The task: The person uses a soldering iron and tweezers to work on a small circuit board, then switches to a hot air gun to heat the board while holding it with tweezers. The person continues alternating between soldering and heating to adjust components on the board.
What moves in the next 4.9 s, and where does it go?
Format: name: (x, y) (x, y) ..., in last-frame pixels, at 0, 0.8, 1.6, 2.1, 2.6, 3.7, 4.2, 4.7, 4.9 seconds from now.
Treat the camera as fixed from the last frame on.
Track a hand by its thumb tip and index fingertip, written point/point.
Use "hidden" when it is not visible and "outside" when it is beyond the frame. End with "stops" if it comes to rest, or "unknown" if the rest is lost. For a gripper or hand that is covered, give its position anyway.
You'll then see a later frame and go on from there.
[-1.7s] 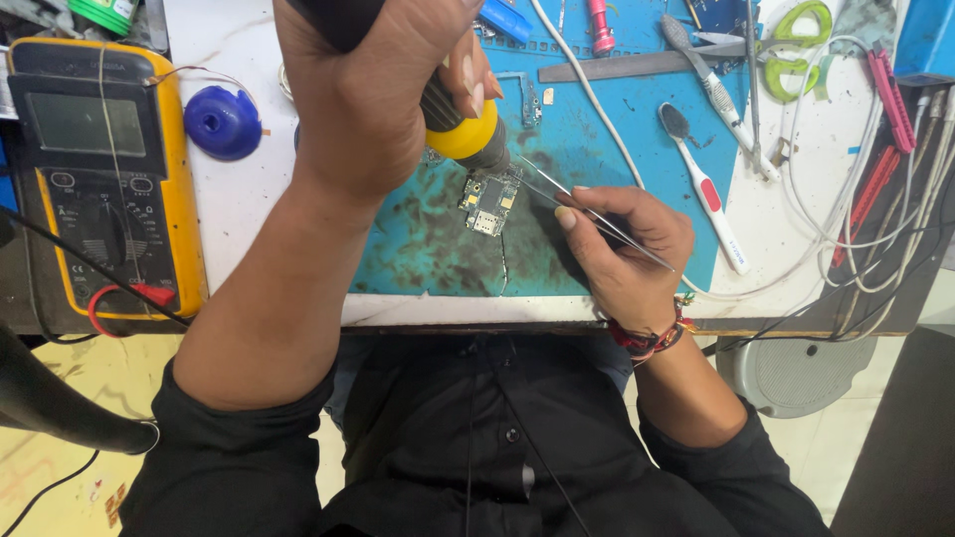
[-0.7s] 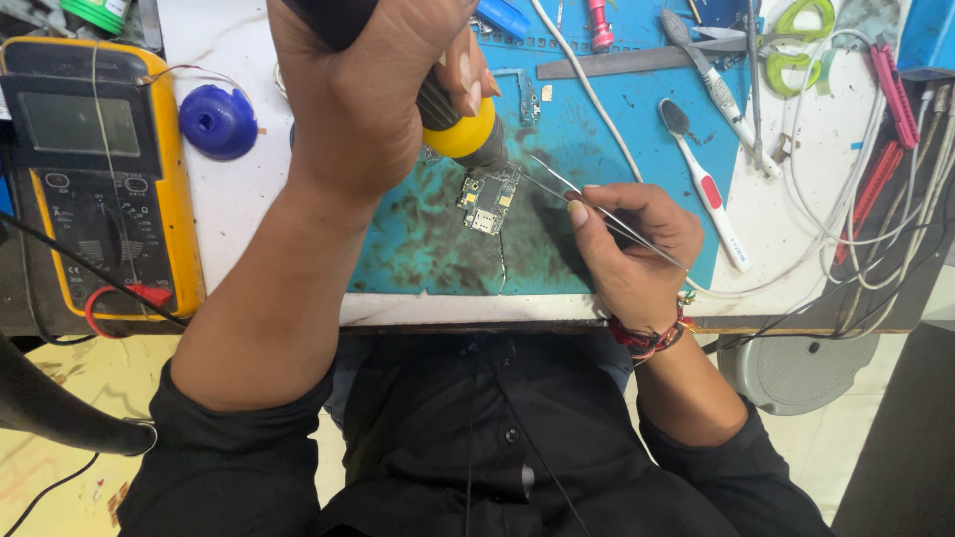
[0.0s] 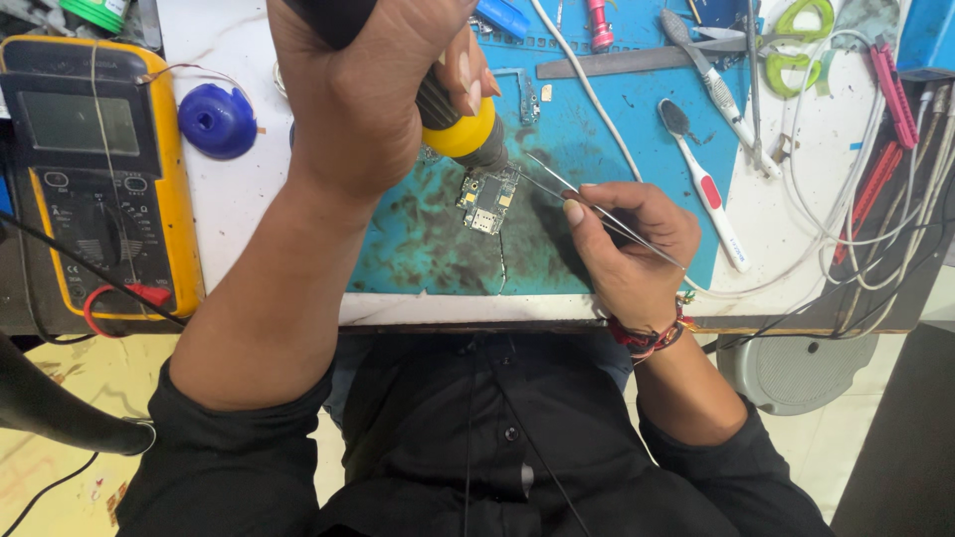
black and yellow hot air gun: (427, 97) (429, 99) (445, 103) (393, 91) (398, 94) (426, 106) stops
left hand: outside/(458, 64) outside/(458, 66) (466, 4)/(472, 67) outside/(402, 67) outside/(404, 65) outside/(450, 77) stops

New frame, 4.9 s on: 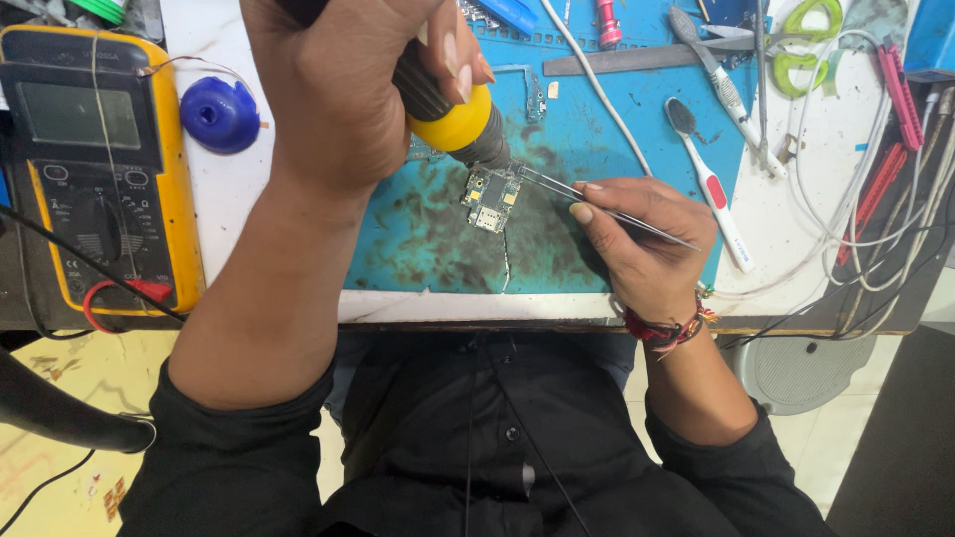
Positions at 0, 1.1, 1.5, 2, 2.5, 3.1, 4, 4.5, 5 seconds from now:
black and yellow hot air gun: (415, 85) (417, 90) (404, 78) (235, 200) outside outside hidden hidden hidden
metal tweezers: (610, 210) (614, 213) (624, 199) (636, 132) (654, 94) (651, 121) (633, 216) (614, 237) (620, 236)
left hand: outside/(437, 60) outside/(437, 64) outside/(416, 57) (65, 241)/(205, 202) outside (34, 245)/(115, 185) (483, 225)/(484, 171) (479, 241)/(475, 195) (487, 237)/(487, 196)
right hand: (581, 211)/(589, 191) (585, 213)/(596, 193) (597, 196)/(608, 175) (609, 129)/(626, 102) (614, 60)/(629, 29) (625, 114)/(639, 87) (617, 215)/(624, 193) (593, 232)/(595, 214) (598, 227)/(604, 214)

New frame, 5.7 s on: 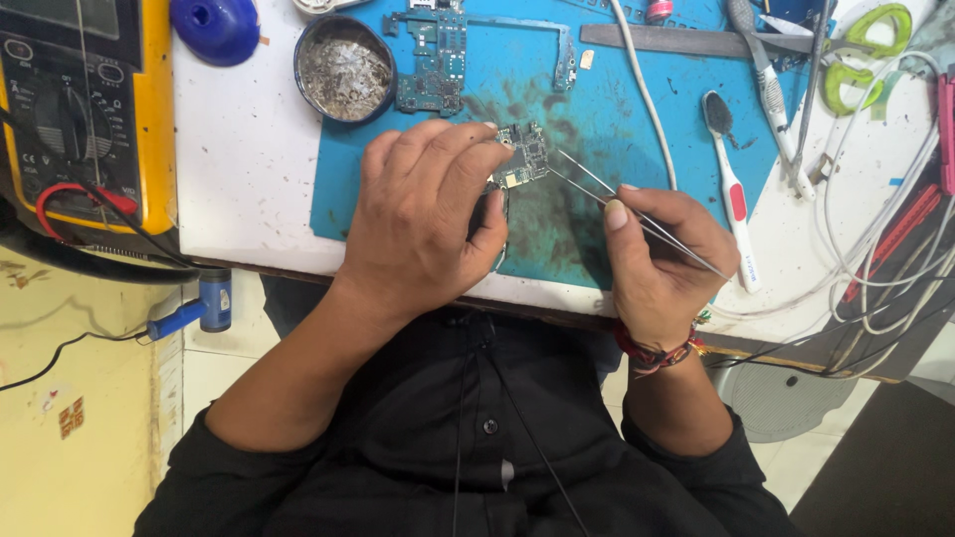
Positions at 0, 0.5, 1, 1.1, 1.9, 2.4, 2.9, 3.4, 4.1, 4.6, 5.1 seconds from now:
metal tweezers: (640, 218) (633, 217) (639, 218) (639, 219) (639, 219) (656, 209) (658, 202) (615, 241) (401, 110) (386, 92) (433, 75)
small circuit board: (512, 157) (510, 158) (515, 159) (515, 159) (519, 157) (523, 152) (536, 148) (531, 127) stops
left hand: (495, 196)/(501, 148) (497, 199)/(502, 148) (498, 199)/(505, 148) (498, 199)/(504, 147) (500, 199)/(503, 145) (481, 188)/(505, 145) (531, 189)/(528, 104) (511, 229)/(528, 193) (455, 123)/(442, 90) (461, 113)/(449, 94) (494, 95)/(486, 68)
right hand: (620, 207)/(628, 192) (612, 205)/(621, 192) (617, 208)/(624, 192) (618, 208)/(627, 192) (618, 206)/(625, 193) (641, 200)/(655, 184) (641, 194)/(653, 178) (578, 219)/(607, 213) (561, 182)/(558, 152) outside outside

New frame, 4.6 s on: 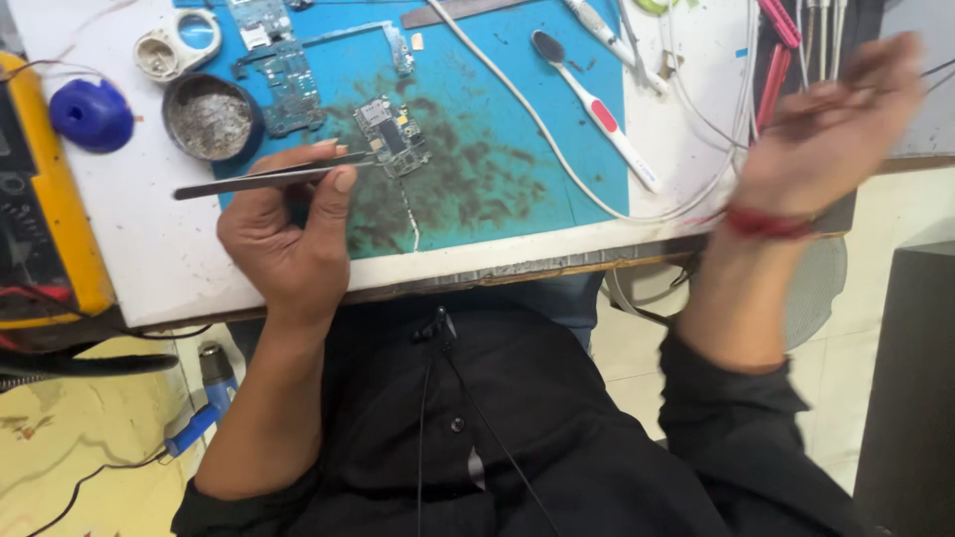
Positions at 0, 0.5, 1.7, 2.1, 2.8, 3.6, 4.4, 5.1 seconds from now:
metal tweezers: (273, 176) (308, 148) (320, 192) (313, 205) (315, 206) (318, 197) (318, 194) (320, 187)
left hand: (347, 170)/(331, 159) (368, 146)/(351, 126) (380, 182)/(367, 179) (376, 192)/(363, 190) (379, 195)/(366, 192) (381, 186)/(368, 184) (381, 183)/(367, 181) (380, 177)/(367, 174)
right hand: (926, 46)/(876, 32) outside (498, 231)/(510, 221) (494, 241)/(504, 234) (495, 242)/(505, 237) (495, 235)/(502, 229) (496, 234)/(503, 227) (495, 227)/(505, 222)

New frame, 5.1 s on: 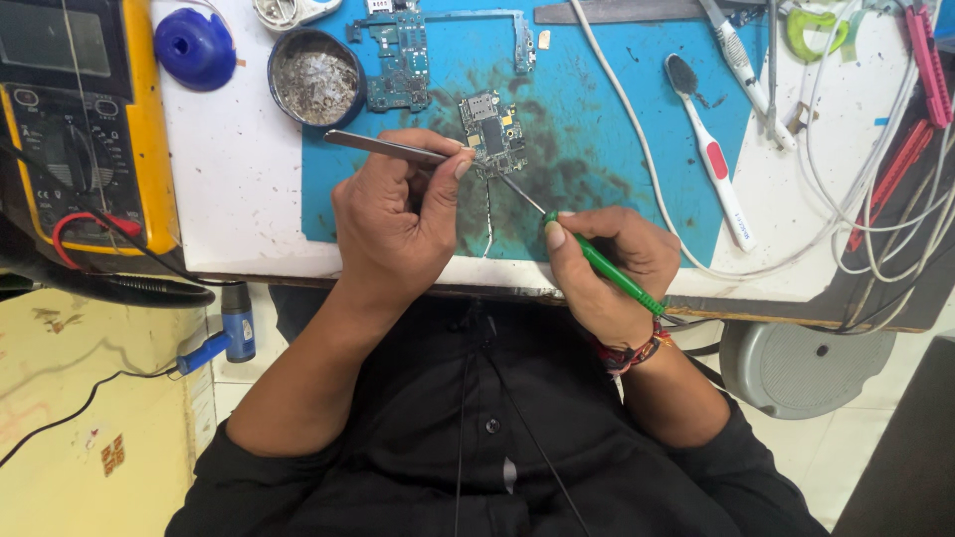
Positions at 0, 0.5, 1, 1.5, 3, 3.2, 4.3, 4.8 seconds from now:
metal tweezers: (403, 151) (404, 148) (403, 145) (348, 127) (402, 155) stops
small circuit board: (492, 134) (492, 134) (492, 134) (492, 134) (460, 137) stops
green soldering iron: (582, 246) (581, 243) (590, 229) (561, 120) (582, 241) (577, 243) stops
left hand: (464, 153)/(451, 148) (465, 150)/(452, 144) (465, 147)/(452, 141) (414, 129)/(397, 109) (460, 147)/(448, 144) stops
right hand: (558, 227)/(569, 224) (557, 224)/(566, 219) (574, 220)/(582, 199) (478, 166)/(539, 90) (555, 218)/(568, 211) (550, 222)/(563, 216) stops

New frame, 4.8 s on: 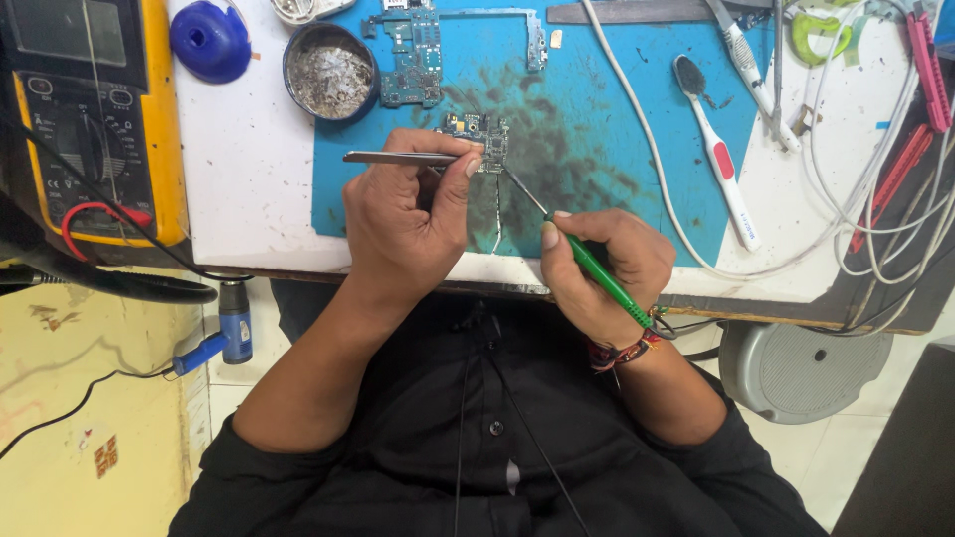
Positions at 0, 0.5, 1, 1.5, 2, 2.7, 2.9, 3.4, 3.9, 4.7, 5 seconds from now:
metal tweezers: (418, 158) (418, 157) (401, 146) (383, 133) (381, 162) (418, 144) (422, 154) (427, 155) stops
small circuit board: (475, 142) (475, 140) (475, 132) (477, 137) (476, 136) (496, 157) stops
green soldering iron: (577, 248) (578, 245) (585, 224) (593, 210) (591, 212) (586, 225) (583, 224) stops
left hand: (472, 153)/(462, 146) (473, 149)/(464, 146) (463, 139)/(449, 129) (447, 125)/(434, 108) (441, 153)/(430, 137) (465, 140)/(449, 124) (473, 144)/(457, 132) stops
right hand: (553, 225)/(566, 220) (552, 223)/(565, 218) (565, 208)/(578, 192) (572, 193)/(588, 176) (568, 196)/(585, 179) (563, 207)/(579, 197) (561, 207)/(575, 197) stops

